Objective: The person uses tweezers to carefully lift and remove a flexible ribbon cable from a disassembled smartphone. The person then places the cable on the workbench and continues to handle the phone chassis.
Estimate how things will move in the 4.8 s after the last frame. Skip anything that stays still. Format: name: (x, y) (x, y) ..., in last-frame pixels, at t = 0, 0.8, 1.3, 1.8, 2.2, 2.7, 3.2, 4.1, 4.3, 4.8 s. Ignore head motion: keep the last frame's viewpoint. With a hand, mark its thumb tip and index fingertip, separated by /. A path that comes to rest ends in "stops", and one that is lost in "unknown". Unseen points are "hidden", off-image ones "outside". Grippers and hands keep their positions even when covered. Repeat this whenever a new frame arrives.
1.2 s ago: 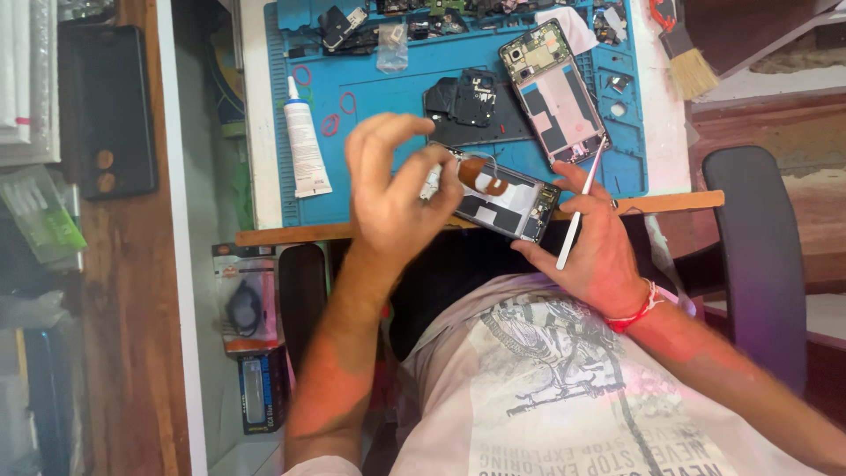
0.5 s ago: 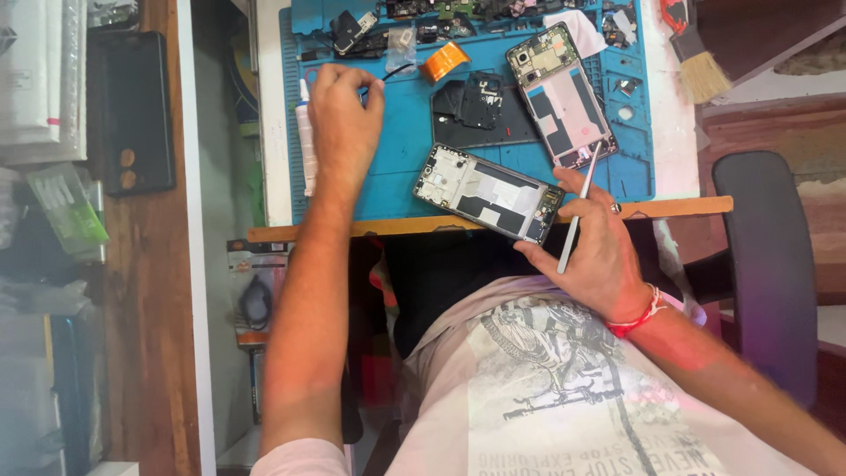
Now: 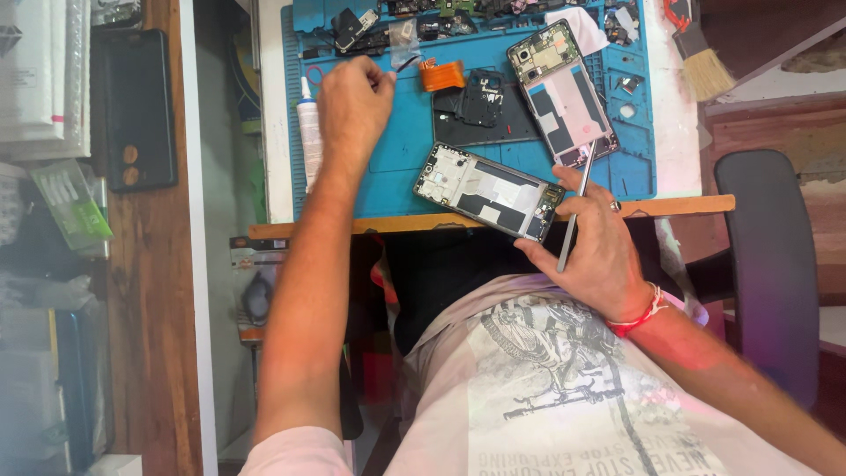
black phone chassis with silver interior: (488, 193) (494, 194) (489, 189) (481, 159) (450, 155) (448, 150) (456, 151) (460, 149) (457, 144) (455, 143)
metal tweezers: (576, 209) (578, 211) (581, 201) (595, 196) (592, 225) (539, 210) (505, 222) (525, 236) (591, 210) (562, 208)
thin black and white antenna wire: (400, 67) (405, 63) (375, 83) stops
left hand: (392, 73)/(378, 81) (396, 68)/(363, 61) (401, 58)/(373, 80) (384, 144)/(435, 111) (391, 146)/(468, 105) (394, 147)/(473, 105) (401, 154)/(497, 139) (395, 144)/(497, 123) (393, 142)/(486, 116) (389, 143)/(477, 104)
right hand: (521, 246)/(564, 210) (525, 244)/(562, 207) (520, 245)/(561, 206) (509, 238)/(571, 191) (557, 212)/(571, 180) (521, 219)/(523, 199) (507, 226)/(500, 199) (516, 225)/(519, 214) (542, 210)/(553, 202) (523, 212)/(527, 203)

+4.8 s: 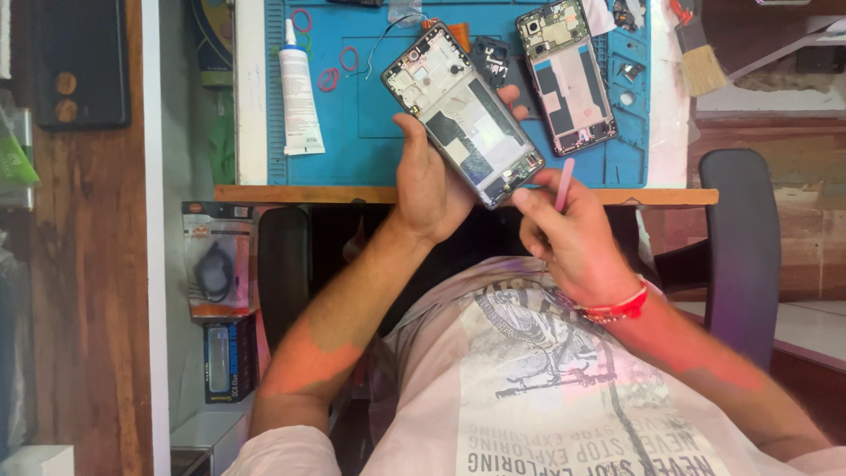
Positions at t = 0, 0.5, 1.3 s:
black phone chassis with silver interior: (461, 116) (509, 218) (488, 184)
metal tweezers: (562, 193) (613, 145) (617, 257)
left hand: (391, 109)/(486, 77) (483, 145)/(554, 152) (452, 112)/(536, 138)
right hand: (523, 195)/(525, 186) (578, 158)/(570, 160) (593, 245)/(561, 247)

